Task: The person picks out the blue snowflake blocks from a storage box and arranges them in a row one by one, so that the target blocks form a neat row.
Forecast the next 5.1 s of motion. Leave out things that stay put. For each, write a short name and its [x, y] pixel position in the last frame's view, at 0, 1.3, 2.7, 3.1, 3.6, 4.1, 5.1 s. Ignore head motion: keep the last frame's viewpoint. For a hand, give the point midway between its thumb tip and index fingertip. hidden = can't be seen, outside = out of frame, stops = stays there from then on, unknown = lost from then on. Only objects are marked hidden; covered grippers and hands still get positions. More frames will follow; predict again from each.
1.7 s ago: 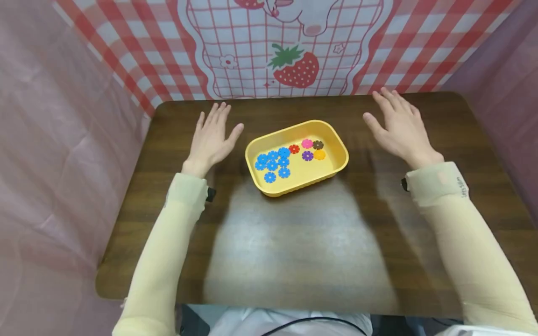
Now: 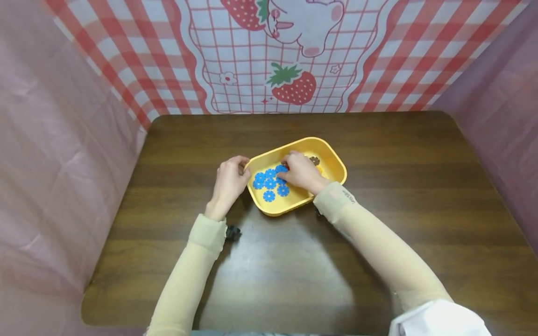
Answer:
blue snowflake block: [281, 170] [327, 165] [345, 204] stops
right hand: [284, 171] [330, 168] [347, 205] [348, 198] [347, 182] [315, 170] [285, 191]

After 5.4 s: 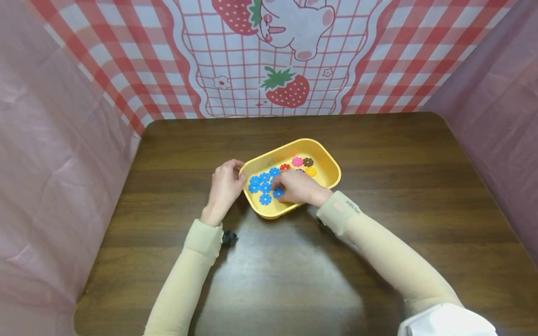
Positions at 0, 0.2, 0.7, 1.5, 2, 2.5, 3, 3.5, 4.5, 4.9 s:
blue snowflake block: [278, 193] [278, 194] [279, 193] [310, 179] [341, 188] [352, 204] stops
right hand: [280, 194] [280, 195] [282, 194] [312, 181] [341, 192] [352, 205] [352, 205] [354, 194] [296, 173] [280, 183]

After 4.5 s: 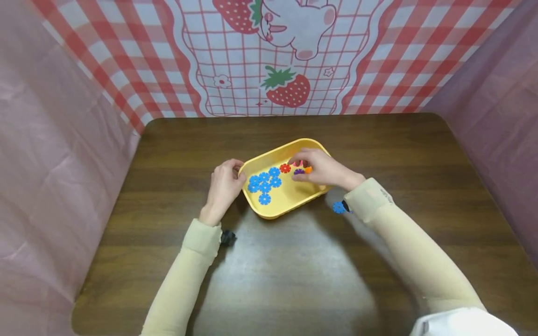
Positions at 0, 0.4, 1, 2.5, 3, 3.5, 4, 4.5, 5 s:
blue snowflake block: [276, 183] [276, 183] [276, 184] [330, 170] [358, 184] [364, 201] [364, 205] stops
right hand: [296, 173] [280, 183] [278, 186] [331, 174] [359, 187] [364, 202] [365, 206] [364, 195] [345, 171]

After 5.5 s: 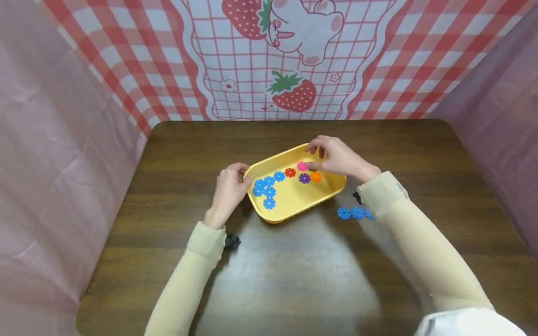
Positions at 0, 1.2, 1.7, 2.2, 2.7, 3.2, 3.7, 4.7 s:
blue snowflake block: [279, 176] [280, 176] [280, 179] [289, 175] [326, 168] [369, 187] [382, 207] [382, 210]
right hand: [311, 160] [282, 178] [283, 181] [292, 176] [328, 172] [370, 191] [383, 209] [385, 206]

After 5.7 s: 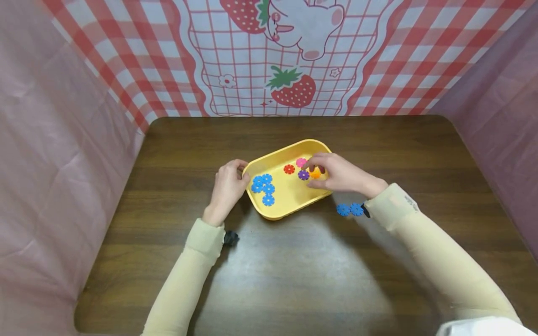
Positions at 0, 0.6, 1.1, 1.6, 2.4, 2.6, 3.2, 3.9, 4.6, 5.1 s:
blue snowflake block: [268, 200] [268, 200] [268, 200] [269, 199] [304, 178] [318, 176] [362, 182] [393, 203] [396, 208] [397, 208]
right hand: [310, 178] [274, 200] [271, 202] [272, 200] [308, 182] [321, 178] [365, 186] [394, 205] [397, 209] [397, 210]

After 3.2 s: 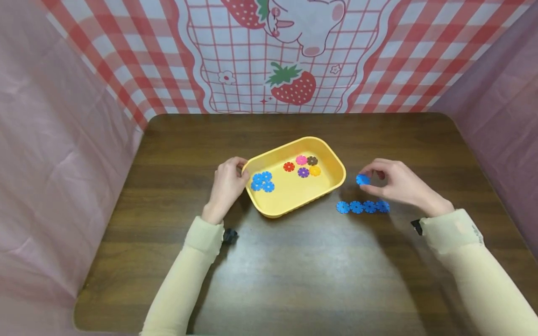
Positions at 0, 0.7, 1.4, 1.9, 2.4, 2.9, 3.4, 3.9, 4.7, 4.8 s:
blue snowflake block: [362, 180] [394, 201] [397, 206] stops
right hand: [365, 184] [395, 203] [397, 207] [397, 208] [391, 191] [346, 166] [301, 172] [277, 187] [272, 189] [272, 189]

